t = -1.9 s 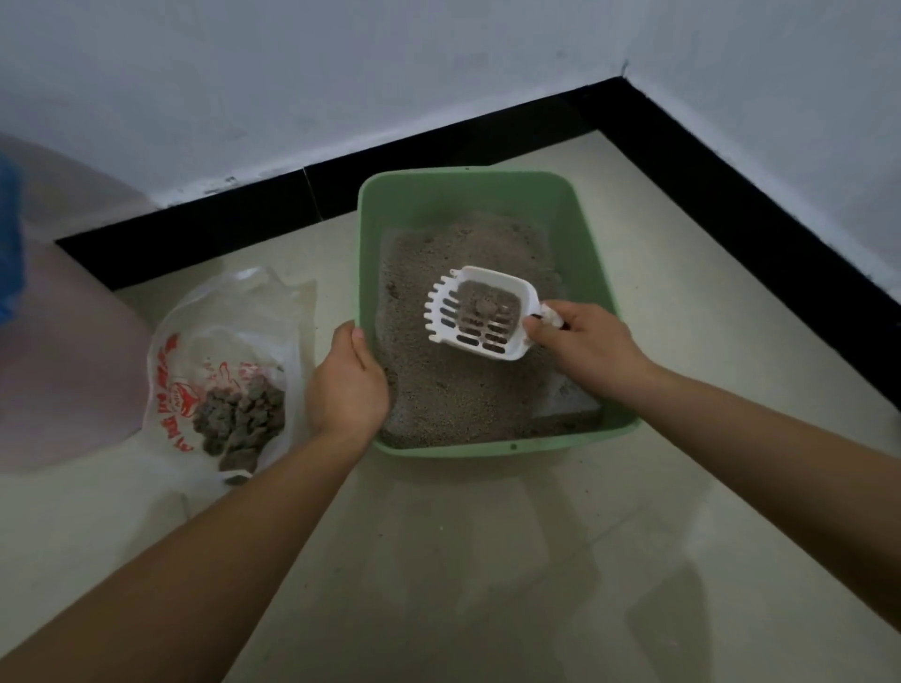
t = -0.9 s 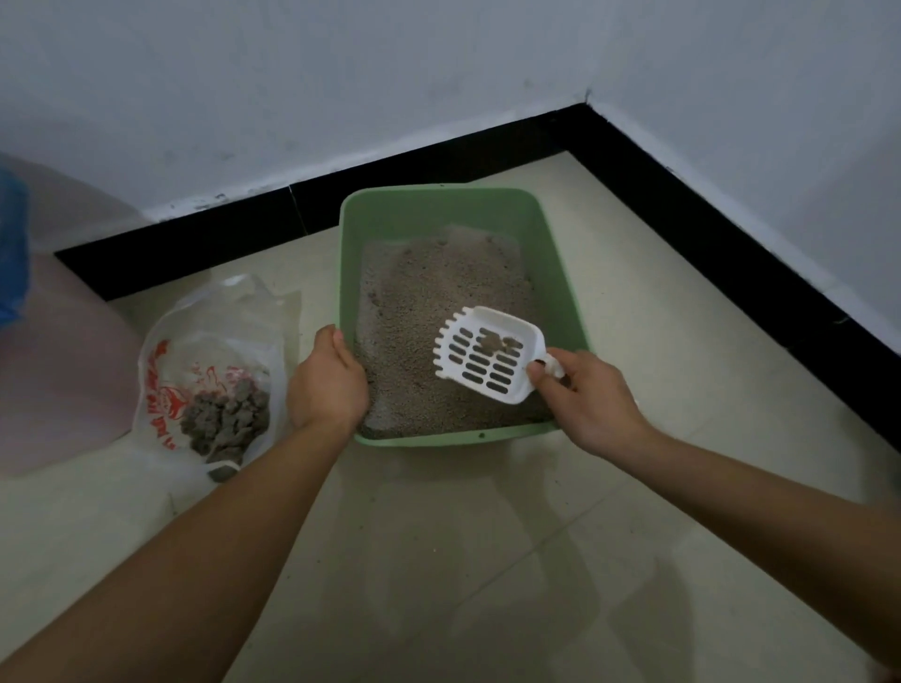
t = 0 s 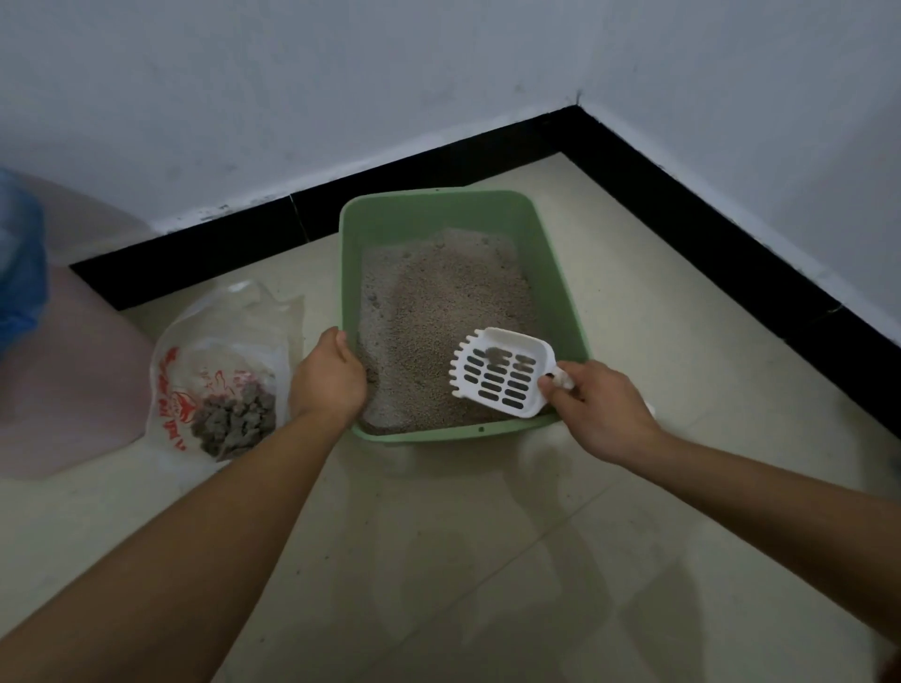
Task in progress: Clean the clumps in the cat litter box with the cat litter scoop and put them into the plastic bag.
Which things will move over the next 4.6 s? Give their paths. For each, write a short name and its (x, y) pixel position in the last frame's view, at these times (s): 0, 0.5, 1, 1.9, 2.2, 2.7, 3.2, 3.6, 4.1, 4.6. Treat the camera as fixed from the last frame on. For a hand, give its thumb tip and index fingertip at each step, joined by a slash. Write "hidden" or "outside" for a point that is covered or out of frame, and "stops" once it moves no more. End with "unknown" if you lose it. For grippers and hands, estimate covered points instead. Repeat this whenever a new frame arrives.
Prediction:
white slotted litter scoop: (528, 376) (372, 296) (239, 323) (424, 223) (397, 237) (388, 303) (409, 327) (457, 326) (466, 328) (472, 325)
green litter box: (458, 315) (445, 315) (445, 315) (444, 303) (440, 297) (441, 299) (448, 302) stops
left hand: (339, 331)/(347, 353) (168, 398)/(94, 385) (145, 426)/(113, 418) (335, 315)/(350, 334) (338, 315)/(353, 335) (334, 313)/(352, 331) (329, 315)/(348, 332) (329, 316)/(342, 336) stops
right hand: (544, 376)/(551, 395) (384, 288)/(401, 308) (265, 322)/(262, 301) (450, 239)/(435, 209) (416, 234)/(392, 223) (381, 300)/(370, 301) (417, 323)/(396, 327) (464, 317)/(451, 311) (480, 316)/(471, 306) (490, 310)/(477, 303)

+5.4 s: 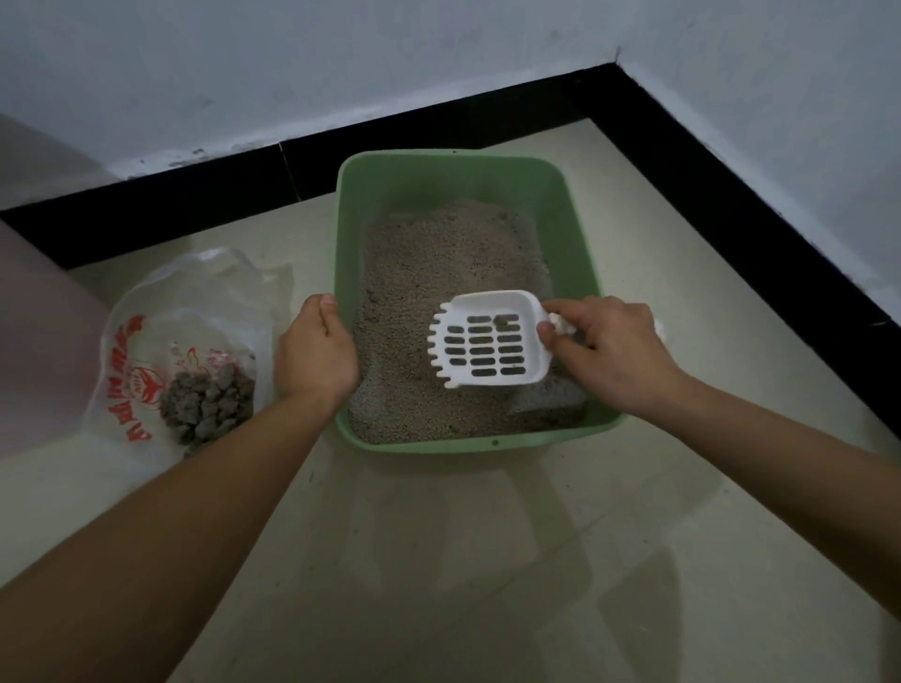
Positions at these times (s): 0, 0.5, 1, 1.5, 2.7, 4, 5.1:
white slotted litter scoop: (521, 335) (523, 325) (378, 254) (174, 296) (152, 346) (403, 308) (409, 234)
translucent plastic bag with red print: (189, 366) (189, 366) (201, 381) (190, 383) (188, 389) (179, 377) (179, 377)
left hand: (322, 293)/(336, 320) (324, 293)/(337, 323) (147, 397)/(80, 378) (115, 422)/(81, 407) (116, 415)/(95, 409) (334, 327)/(347, 353) (338, 328)/(351, 359)
right hand: (547, 314)/(532, 302) (552, 315)/(539, 302) (398, 235)/(404, 239) (227, 279)/(235, 275) (242, 354)/(166, 309) (415, 283)/(438, 285) (413, 243)/(419, 258)

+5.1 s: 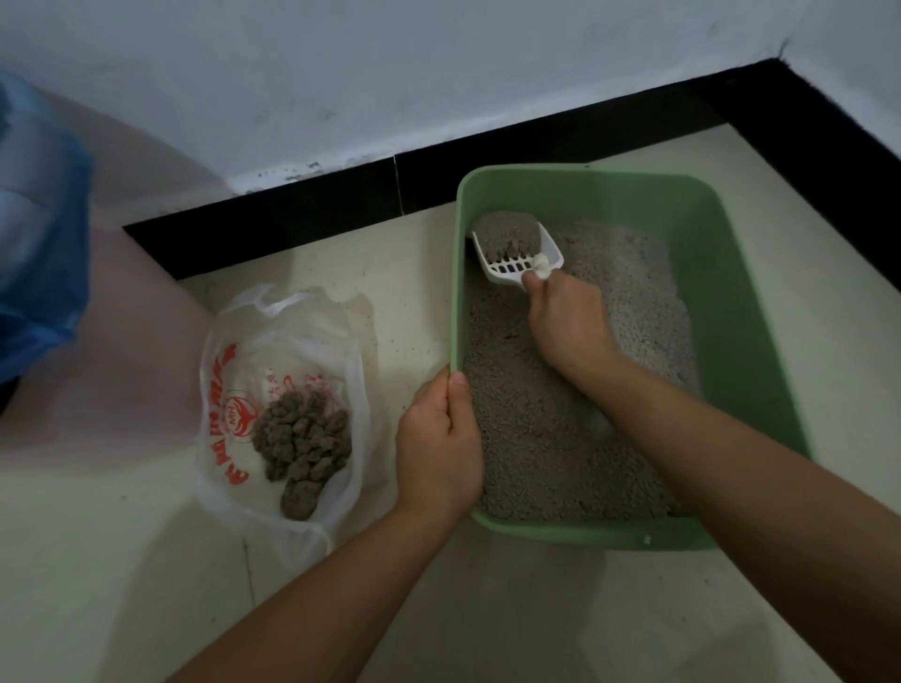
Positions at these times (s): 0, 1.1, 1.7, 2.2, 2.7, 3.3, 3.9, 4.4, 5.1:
white slotted litter scoop: (529, 260) (742, 427) (725, 436) (646, 411) (302, 417) (457, 359) (311, 438) (331, 473) (444, 367)
green litter box: (612, 352) (643, 375) (639, 370) (625, 365) stops
left hand: (457, 373)/(472, 412) (453, 374)/(456, 408) (454, 370)/(458, 403) (326, 410)/(300, 374) (210, 476)/(157, 466) (273, 432)/(224, 402) (201, 481)/(163, 468) (201, 477)/(169, 465) (239, 452)/(199, 437)
right hand: (535, 272)/(535, 286) (781, 479)/(762, 428) (776, 484)/(748, 432) (682, 451)/(664, 410) (366, 426)/(335, 381) (477, 377)/(481, 322) (379, 441)/(326, 412) (397, 477)/(376, 465) (509, 414)/(480, 377)

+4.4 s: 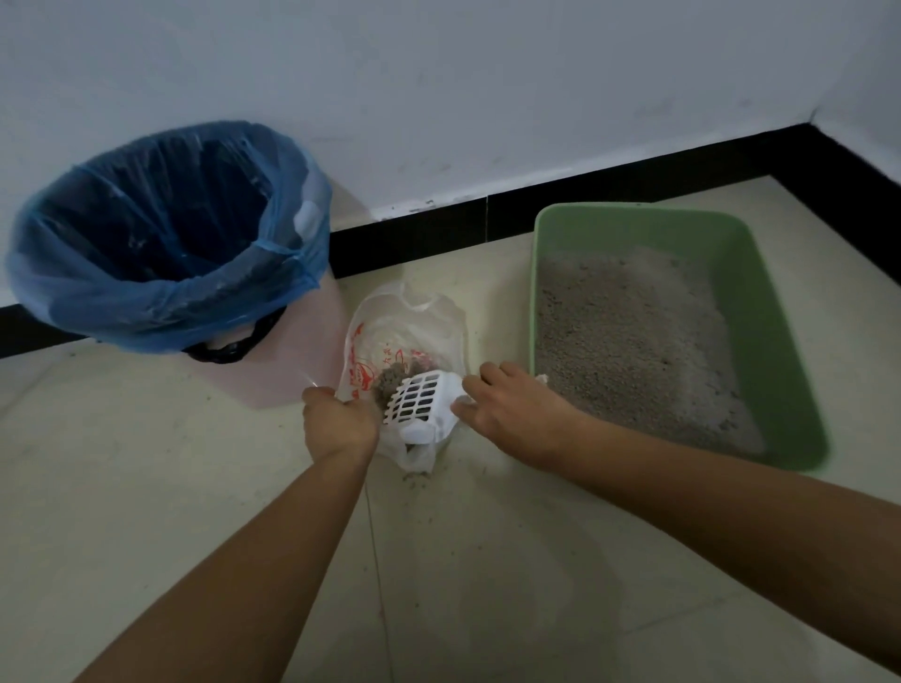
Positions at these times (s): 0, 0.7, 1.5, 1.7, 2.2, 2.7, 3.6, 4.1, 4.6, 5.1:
white slotted litter scoop: (441, 403) (530, 324) (733, 267) (719, 252) (677, 249) (618, 276) (599, 255) (649, 235) (601, 279) (628, 335)
left hand: (351, 401)/(327, 393) (377, 385)/(351, 374) (530, 301)/(522, 293) (534, 286)/(524, 280) (535, 290)/(528, 282) (537, 284)/(531, 282) (535, 281)/(532, 287) (535, 280)/(533, 281) (531, 282)/(529, 279) (532, 284)/(534, 288)
right hand: (487, 409)/(471, 402) (574, 357)/(554, 334) (748, 274)/(774, 271) (707, 245)/(762, 251) (679, 241)/(695, 250) (649, 274)/(620, 245) (625, 262)/(607, 232) (678, 244)/(659, 205) (610, 274)/(592, 261) (636, 335)/(632, 342)

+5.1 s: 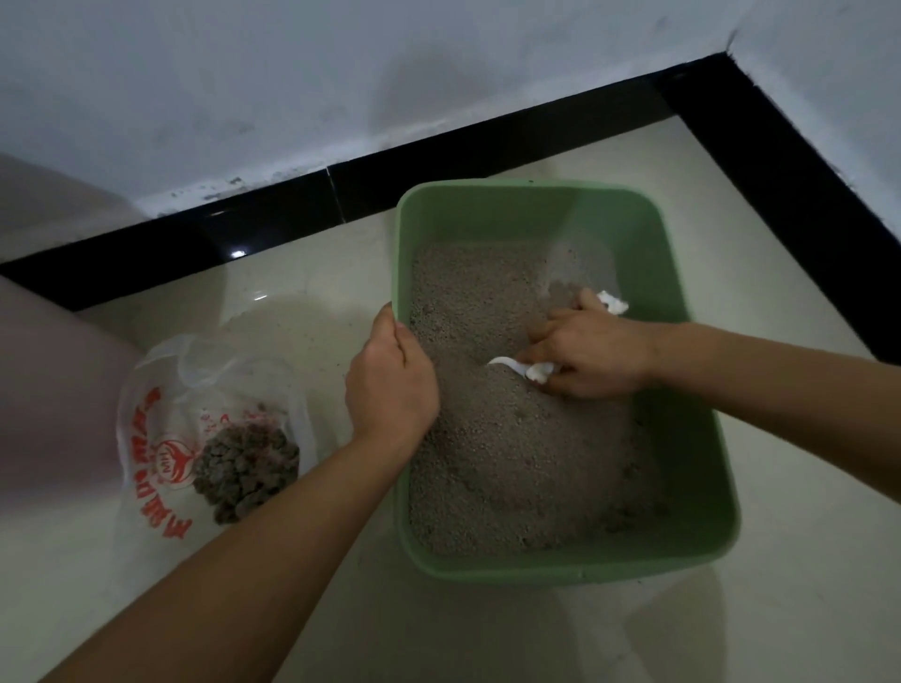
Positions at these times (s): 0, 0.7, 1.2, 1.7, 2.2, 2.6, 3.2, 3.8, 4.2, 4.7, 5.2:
white slotted litter scoop: (524, 370) (565, 386) (613, 399) (611, 422) (609, 441) (595, 453) (546, 452) (565, 443) (575, 456) (578, 442) (632, 393)
left hand: (395, 322)/(402, 318) (391, 325)/(387, 312) (398, 441)/(386, 407) (400, 450)/(381, 405) (396, 445)/(384, 404) (390, 447)/(387, 411) (380, 451)/(386, 415) (379, 449)/(386, 419) (379, 449)/(386, 419) (378, 447)/(388, 418) (390, 445)/(399, 453)
right hand: (533, 374)/(530, 374) (577, 381)/(577, 400) (657, 398)/(650, 406) (655, 417)/(637, 426) (647, 429)/(626, 420) (618, 431)/(633, 441) (561, 442)/(553, 429) (589, 447)/(572, 441) (602, 459)/(572, 446) (614, 443)/(592, 414) (673, 393)/(653, 390)

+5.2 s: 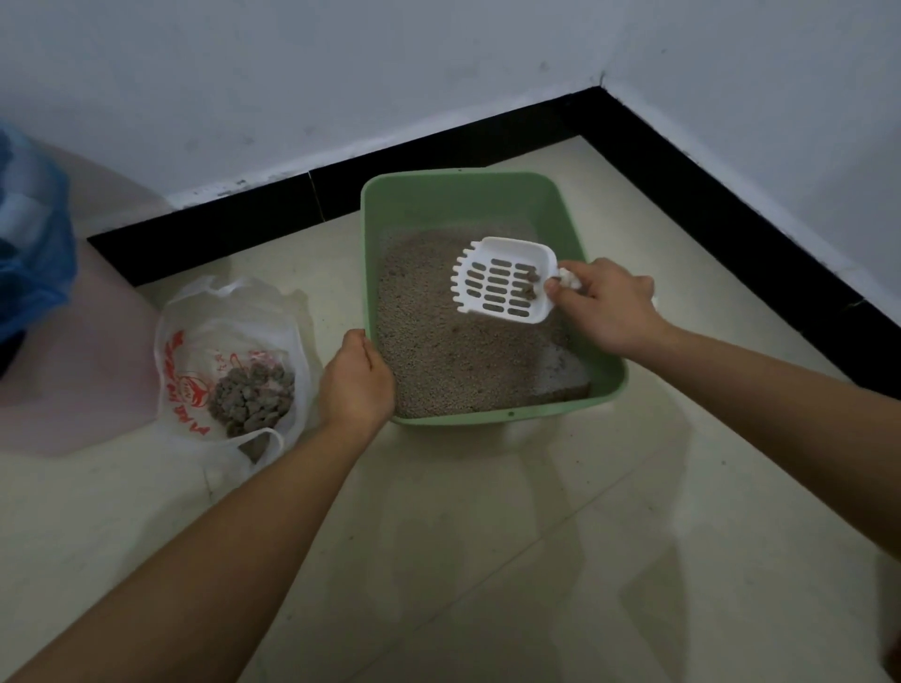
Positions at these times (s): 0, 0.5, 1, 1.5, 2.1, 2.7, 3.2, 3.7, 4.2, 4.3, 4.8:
white slotted litter scoop: (531, 280) (342, 283) (234, 313) (448, 238) (566, 303) (575, 347) (568, 347) (532, 356) (512, 351) (513, 345) (527, 297)
translucent plastic bag with red print: (235, 377) (232, 372) (235, 374) (224, 348) (240, 371) stops
left hand: (363, 337)/(371, 352) (249, 437)/(227, 453) (229, 449)/(208, 465) (302, 372)/(294, 376) (381, 333)/(361, 321) (370, 337)/(360, 319) (368, 338)/(360, 320) stops
right hand: (554, 270)/(548, 280) (351, 261)/(362, 269) (273, 300)/(260, 274) (462, 223)/(477, 242) (572, 313)/(594, 314) (575, 334)/(601, 334) (569, 327)/(598, 331) (528, 346)/(528, 355) (513, 347)/(523, 367) (512, 344)/(517, 357) (539, 294)/(536, 287)

